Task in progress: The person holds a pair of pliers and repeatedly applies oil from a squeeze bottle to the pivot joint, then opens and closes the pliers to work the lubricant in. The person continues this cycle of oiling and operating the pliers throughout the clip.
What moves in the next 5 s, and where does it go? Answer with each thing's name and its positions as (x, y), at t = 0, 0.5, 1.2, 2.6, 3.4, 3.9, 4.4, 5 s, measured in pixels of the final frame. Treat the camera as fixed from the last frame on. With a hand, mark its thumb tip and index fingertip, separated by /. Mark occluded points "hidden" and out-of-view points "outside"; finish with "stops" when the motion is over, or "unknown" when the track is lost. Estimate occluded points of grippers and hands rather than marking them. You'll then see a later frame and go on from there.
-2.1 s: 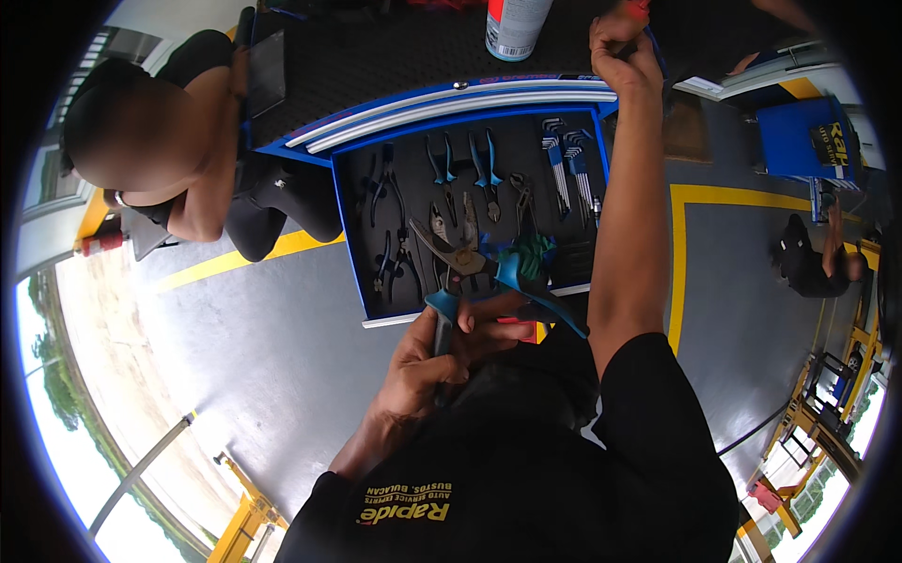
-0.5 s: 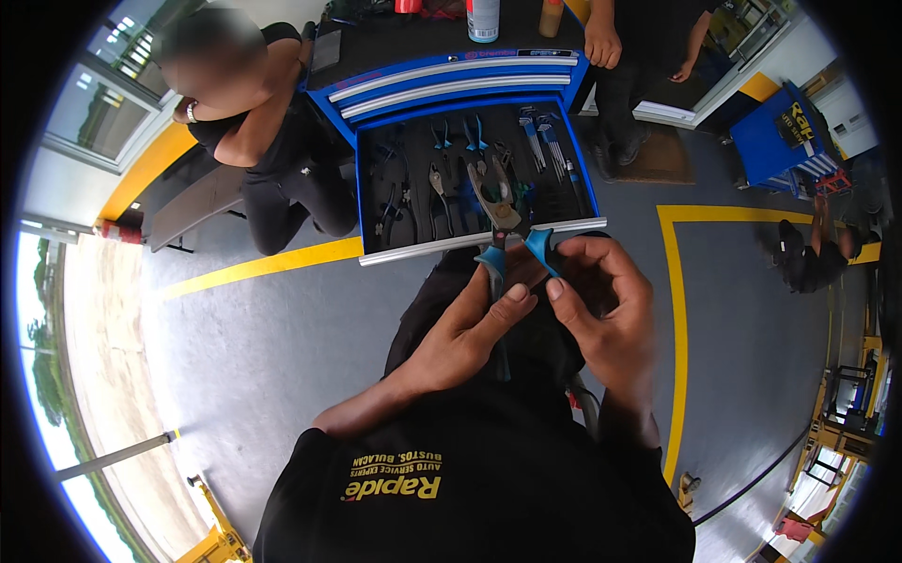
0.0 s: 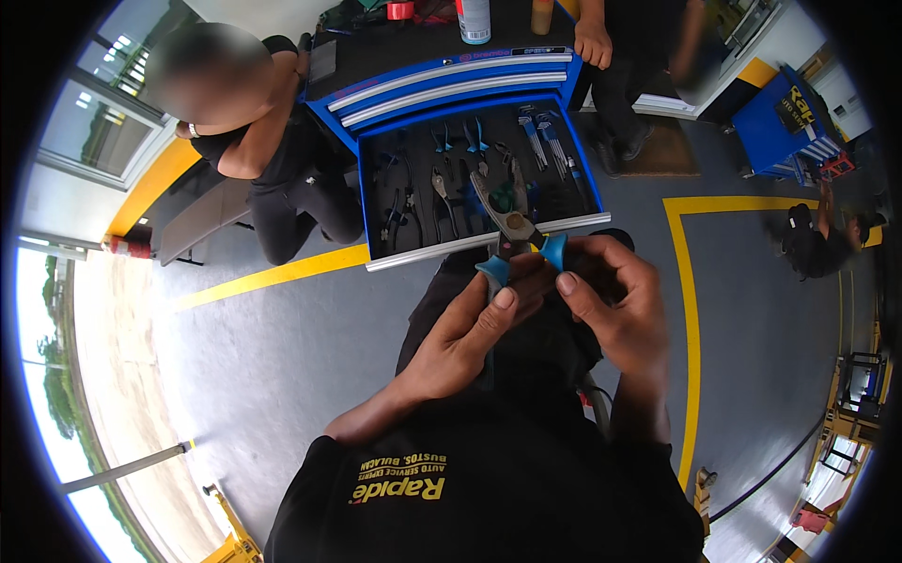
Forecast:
blue-handled combination pliers: (519, 249) (532, 255) (523, 274) (494, 289) (503, 283) (501, 278) (512, 299) (502, 299)
left hand: (502, 290)/(528, 256) (513, 280)/(536, 276) (498, 293)/(497, 284) (477, 291)/(483, 299) (465, 297)/(484, 304) (473, 292)/(492, 300) (478, 312)/(493, 333) (481, 320)/(492, 326)
right hand: (557, 283)/(560, 255) (564, 272)/(566, 259) (550, 286)/(554, 275) (520, 297)/(522, 311) (541, 281)/(523, 297) (532, 266)/(521, 293) (552, 270)/(537, 299) (538, 294)/(525, 306)

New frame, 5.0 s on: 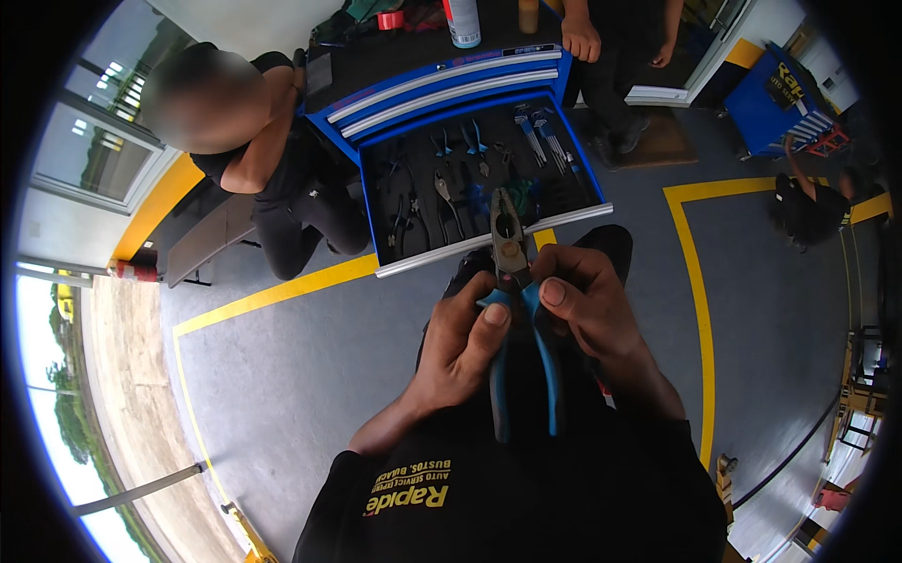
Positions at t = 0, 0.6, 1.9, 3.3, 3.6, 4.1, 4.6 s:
left hand: (496, 305)/(506, 314) (459, 295)/(480, 290) (459, 291)/(484, 298) (496, 293)/(514, 291) (493, 295)/(511, 302) (470, 284)/(492, 281) (456, 277)/(476, 272)
right hand: (550, 275)/(537, 291) (540, 265)/(532, 289) (549, 278)/(540, 296) (538, 298)/(542, 264) (536, 307)/(542, 261) (539, 307)/(539, 281) (542, 303)/(526, 293)

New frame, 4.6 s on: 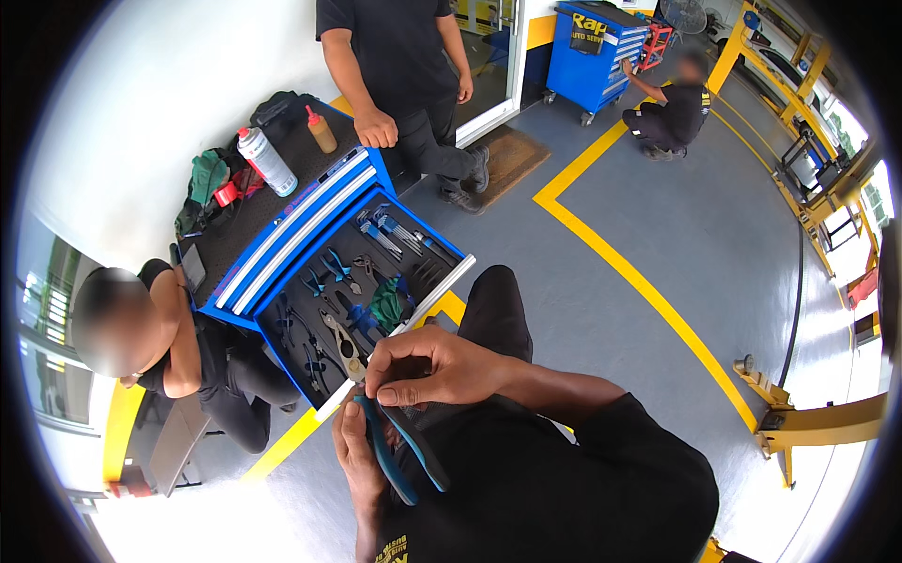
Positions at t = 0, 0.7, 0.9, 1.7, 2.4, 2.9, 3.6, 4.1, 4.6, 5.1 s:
blue-handled combination pliers: (365, 387) (371, 390) (364, 393) (372, 387) (373, 383) (375, 382) (378, 378) (376, 380) (374, 372) (381, 379)
left hand: (337, 405)/(360, 390) (338, 415)/(372, 400) (340, 406)/(373, 406) (348, 415)/(377, 414) (362, 396)/(389, 400) (362, 405)/(391, 410) (358, 397)/(391, 406) (343, 401)/(372, 390) (335, 394)/(367, 383) (349, 397)/(377, 399)
right hand: (384, 400)/(376, 397) (395, 378)/(383, 381) (388, 401)/(377, 402) (404, 360)/(390, 386) (401, 371)/(393, 380) (408, 364)/(397, 379) (407, 364)/(399, 372) (395, 354)/(387, 372) (399, 340)/(388, 368) (399, 374)/(396, 383)

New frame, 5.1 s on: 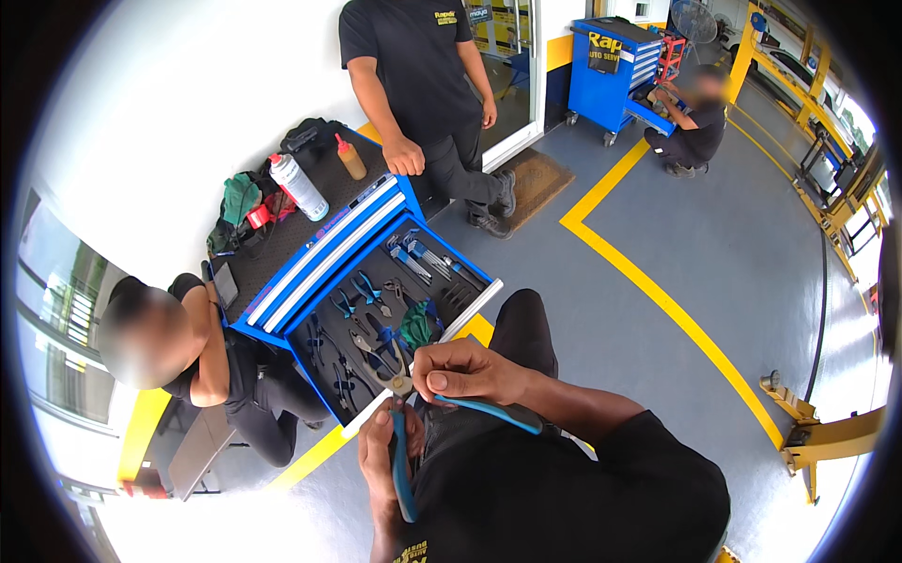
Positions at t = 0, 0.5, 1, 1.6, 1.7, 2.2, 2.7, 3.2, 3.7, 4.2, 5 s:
blue-handled combination pliers: (409, 394) (393, 385) (401, 389) (398, 396) (404, 392) (378, 394) (380, 391) (381, 380) (369, 378) (374, 377) (372, 359)
left hand: (377, 410)/(404, 414) (383, 400)/(395, 386) (388, 399)/(412, 402) (381, 412)/(410, 409) (386, 413)/(416, 410) (354, 406)/(380, 402) (355, 404)/(379, 407) (378, 401)/(394, 398) (369, 399)/(383, 393) (368, 396)/(379, 386) (374, 381)/(382, 367)
right hand: (426, 388)/(423, 398) (405, 392)/(420, 366) (412, 387)/(437, 378) (417, 379)/(437, 372) (425, 358)/(444, 360) (407, 413)/(421, 426) (404, 411)/(417, 423) (407, 400)/(422, 407) (397, 398)/(407, 401) (397, 398)/(411, 404) (390, 381)/(412, 391)

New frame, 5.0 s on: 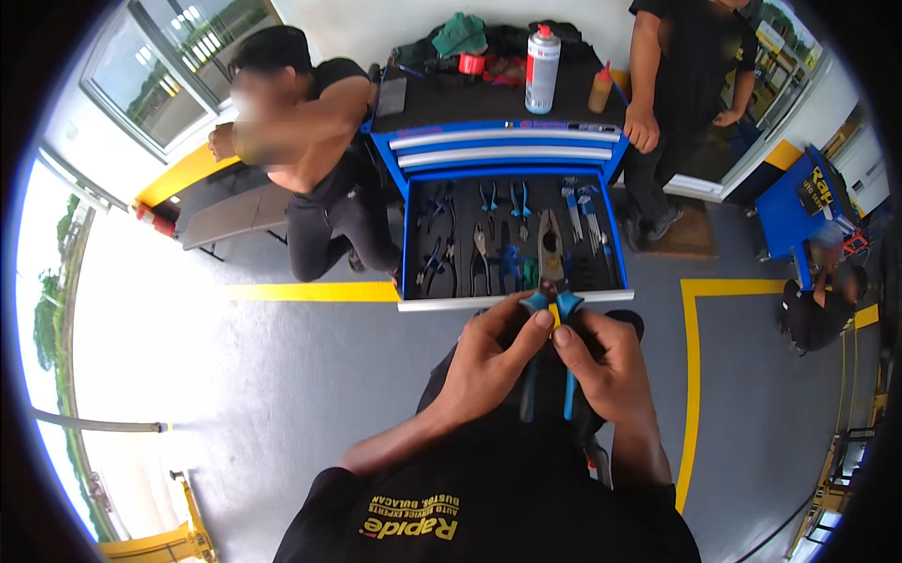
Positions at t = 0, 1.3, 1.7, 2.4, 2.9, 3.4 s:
blue-handled combination pliers: (552, 291) (556, 314) (545, 322) (543, 316) (545, 305) (542, 304)
left hand: (545, 317)/(544, 302) (518, 339)/(542, 298) (512, 336)/(534, 300) (511, 321)/(534, 317) (507, 309)/(530, 314) (507, 305)/(533, 309)
right hand: (562, 329)/(561, 349) (608, 331)/(596, 352) (563, 376)/(564, 373) (553, 341)/(575, 323) (560, 337)/(569, 318) (557, 335)/(570, 311)

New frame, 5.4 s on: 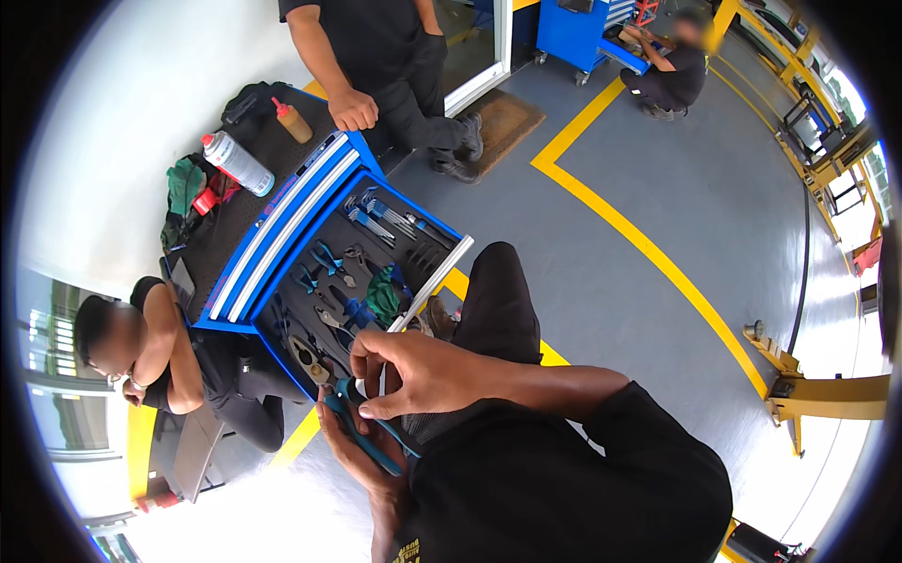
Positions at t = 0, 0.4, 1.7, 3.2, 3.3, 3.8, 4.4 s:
blue-handled combination pliers: (333, 388) (353, 379) (337, 389) (351, 377) (351, 374) (349, 384) (359, 380)
left hand: (313, 407)/(324, 382) (332, 407)/(352, 370) (319, 409)/(337, 378) (334, 401)/(355, 366) (334, 402)/(355, 367) (335, 402)/(346, 368) (336, 408)/(356, 366)
right hand: (370, 414)/(364, 374) (392, 374)/(394, 346) (365, 411)/(376, 385) (381, 388)/(395, 370) (384, 364)/(401, 349) (364, 407)/(373, 386) (377, 370)/(396, 370)

